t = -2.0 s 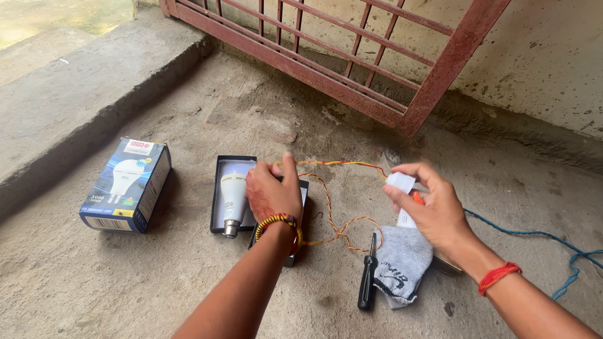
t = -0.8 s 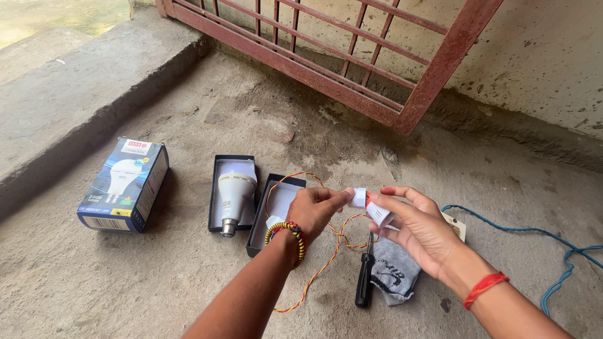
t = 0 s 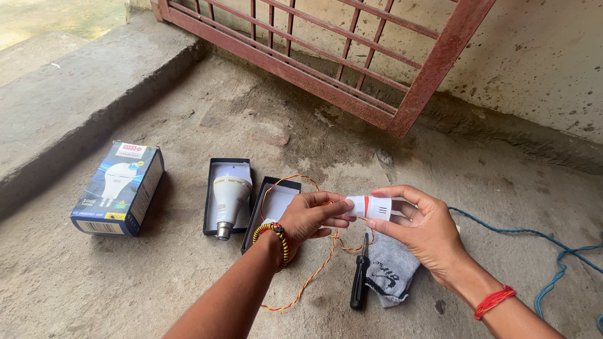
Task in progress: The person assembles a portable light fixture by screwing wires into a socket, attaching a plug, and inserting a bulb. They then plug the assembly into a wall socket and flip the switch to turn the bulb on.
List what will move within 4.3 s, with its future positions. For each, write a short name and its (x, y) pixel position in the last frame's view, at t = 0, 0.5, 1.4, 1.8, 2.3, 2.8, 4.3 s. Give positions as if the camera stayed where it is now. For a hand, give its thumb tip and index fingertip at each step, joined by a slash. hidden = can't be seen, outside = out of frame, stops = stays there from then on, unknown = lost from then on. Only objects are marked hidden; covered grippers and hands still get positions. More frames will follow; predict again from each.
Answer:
left hand: (350, 207)/(346, 207) (348, 196)/(349, 203) (356, 195)/(357, 191) (358, 192)/(351, 200) (357, 195)/(356, 195) (356, 197)/(355, 193) (356, 196)/(346, 201)
right hand: (372, 226)/(372, 195) (370, 223)/(374, 194) (374, 212)/(370, 201) (373, 214)/(371, 198) (376, 212)/(372, 201) (380, 210)/(372, 206) (370, 214)/(368, 206)

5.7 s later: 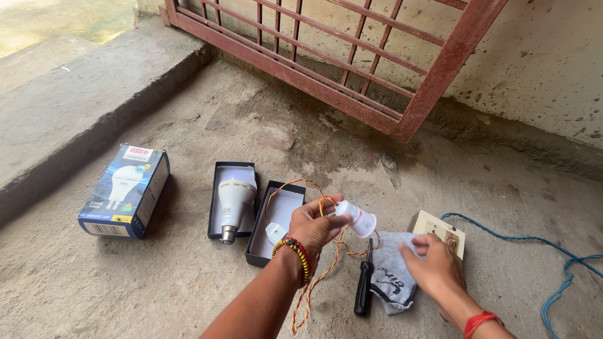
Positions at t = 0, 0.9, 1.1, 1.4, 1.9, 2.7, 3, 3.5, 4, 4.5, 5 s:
white bulb holder: (356, 218) (364, 214) (371, 228) (366, 227) (363, 228) (372, 230) (361, 226) (359, 224) (361, 231) (357, 225) (359, 226)
twisted red and yellow wire: (334, 258) (331, 263) (331, 264) (327, 266) (326, 270) (331, 268) (329, 267) (325, 276) stops
grey sock: (392, 270) (379, 241) (387, 253) (378, 253) (374, 250) (383, 267) (375, 259) (375, 263) (371, 266) (370, 262) (384, 265)
left hand: (348, 219)/(342, 198) (362, 220)/(361, 211) (359, 226)/(358, 220) (362, 219)/(357, 215) (359, 215)/(359, 213) (369, 216)/(368, 210) (356, 213)/(355, 207) (350, 210)/(353, 206) (355, 207)/(358, 212) (355, 199)/(355, 213) (343, 207)/(330, 207)
right hand: (400, 246)/(415, 240) (376, 251)/(372, 218) (380, 230)/(379, 205) (378, 219)/(372, 216) (371, 220)/(371, 194) (385, 215)/(365, 222) (368, 218)/(372, 202) (370, 221)/(362, 225) (370, 222)/(371, 210) (368, 220)/(373, 205) (384, 213)/(367, 220)

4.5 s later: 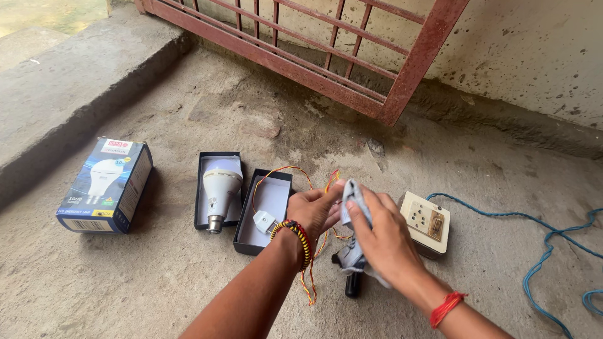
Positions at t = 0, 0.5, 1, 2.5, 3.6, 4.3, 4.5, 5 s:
white bulb holder: (343, 209) (345, 210) (336, 208) (334, 217) (339, 214) (337, 211) (335, 208) (335, 220)
twisted red and yellow wire: (313, 266) (312, 265) (323, 263) (333, 256) stops
grey sock: (355, 244) (369, 245) (363, 219) (354, 208) (352, 216) (352, 212) (373, 215) (379, 276)
left hand: (340, 183)/(341, 198) (329, 192)/(317, 194) (318, 193)/(331, 190) (325, 192)/(329, 205) (330, 194)/(336, 205) (327, 189)/(334, 201) (322, 189)/(332, 197) (325, 196)/(330, 213)
right hand: (352, 203)/(358, 188) (368, 196)/(352, 203) (355, 210)/(354, 196) (357, 222)/(341, 208) (355, 232)/(343, 217) (354, 222)/(339, 213) (369, 204)/(367, 186) (354, 224)/(352, 211)

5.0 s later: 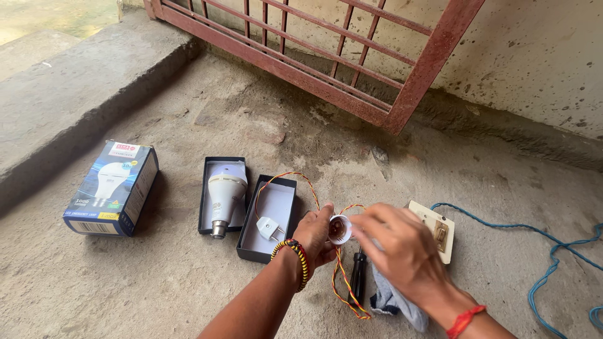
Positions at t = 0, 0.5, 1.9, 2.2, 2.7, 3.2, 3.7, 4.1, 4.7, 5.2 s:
white bulb holder: (338, 229) (338, 228) (342, 215) (347, 217) (360, 208) (352, 208) (347, 203) (322, 219) hidden hidden
white two-pin plug: (268, 227) (268, 227) (268, 227) (268, 227) (268, 227) (268, 227) (268, 227) (268, 227) (264, 222) (271, 206)
twisted red and yellow wire: (338, 264) (338, 262) (329, 262) (332, 262) (330, 238) (333, 244) (330, 246) (326, 267) (325, 192) (325, 192)
left hand: (329, 204)/(334, 221) (339, 203)/(341, 224) (344, 194)/(341, 201) (327, 192)/(340, 206) (315, 220)/(309, 219) (322, 229)/(327, 227) (333, 204)/(323, 213) (319, 212)/(334, 232) (326, 270)/(305, 255) (324, 258)/(311, 253)
right hand: (358, 234)/(356, 221) (352, 232)/(346, 221) (349, 220)/(358, 225) (354, 216)/(357, 206) (383, 208)/(384, 209) (375, 208)/(374, 209) (362, 203)/(362, 209) (329, 221)/(331, 218) (265, 225)/(269, 210) (264, 218)/(268, 198)

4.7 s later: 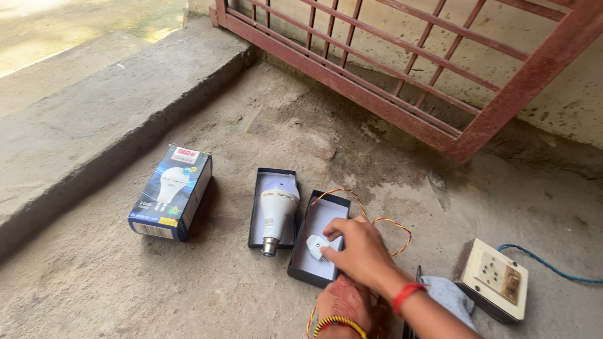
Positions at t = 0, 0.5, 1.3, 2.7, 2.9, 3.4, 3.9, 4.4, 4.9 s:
white two-pin plug: (319, 247) (327, 230) (432, 251) (443, 255) (438, 257) (434, 262) (430, 249) (421, 233) (417, 236)
twisted red and yellow wire: (391, 224) (391, 225) (399, 309) (396, 328) (393, 325) (391, 331) (392, 327) (407, 300) (408, 299)
grey sock: (447, 301) (447, 301) (447, 301) (484, 280) (485, 283) (487, 275) (497, 260) (481, 284) (489, 297)
left hand: (381, 307)/(357, 286) (381, 294)/(365, 285) (440, 273)/(422, 246) (450, 278)/(434, 245) (443, 281)/(429, 245) (437, 285)/(430, 252) (436, 269)/(430, 237) (428, 251)/(417, 221) (425, 257)/(408, 229)
right hand: (324, 252)/(327, 235) (323, 244)/(327, 223) (446, 269)/(456, 226) (470, 254)/(459, 249) (470, 259)/(460, 255) (460, 257)/(458, 250) (477, 244)/(496, 215) (468, 284)/(445, 242) (467, 283)/(451, 258)

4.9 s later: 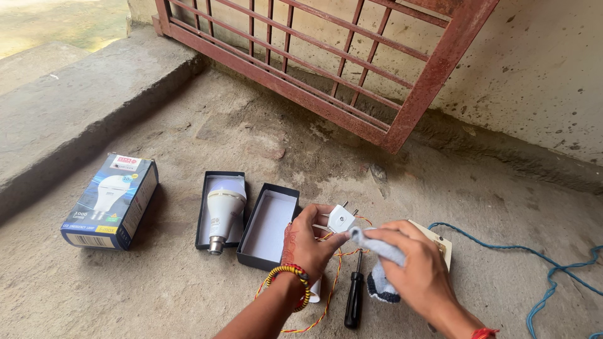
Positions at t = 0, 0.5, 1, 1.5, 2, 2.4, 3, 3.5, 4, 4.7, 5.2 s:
white two-pin plug: (341, 219) (349, 218) (336, 221) (334, 231) (329, 237) (327, 235) (331, 233) (329, 234) (329, 235) (329, 239) (326, 233)
twisted red and yellow wire: (336, 276) (341, 277) (343, 272) (343, 269) (337, 277) (347, 253) (339, 269) stops
grey sock: (383, 258) (392, 245) (375, 239) (385, 291) (406, 310) stops
black screwdriver: (354, 292) (354, 292) (354, 292) (354, 292) (354, 292) (339, 295) (388, 229) (374, 244) (363, 243) (361, 255) (361, 250)
left hand: (348, 236)/(335, 214) (338, 214)/(360, 232) (326, 212)/(332, 231) (324, 226)/(350, 233) (316, 232)/(339, 241) (318, 230)/(331, 241) (324, 232)/(327, 235) (322, 232)/(330, 236) (323, 234)/(332, 237) (324, 234)/(332, 240) (323, 230)/(326, 236)
right hand: (382, 254)/(368, 234) (388, 224)/(383, 210) (370, 244)/(357, 223) (372, 298)/(380, 276) (377, 270)/(374, 270) (334, 311)/(351, 288) (381, 232)/(385, 235) (361, 254)/(365, 230) (365, 258)/(352, 240) (351, 264)/(353, 237) (351, 256)/(356, 237)

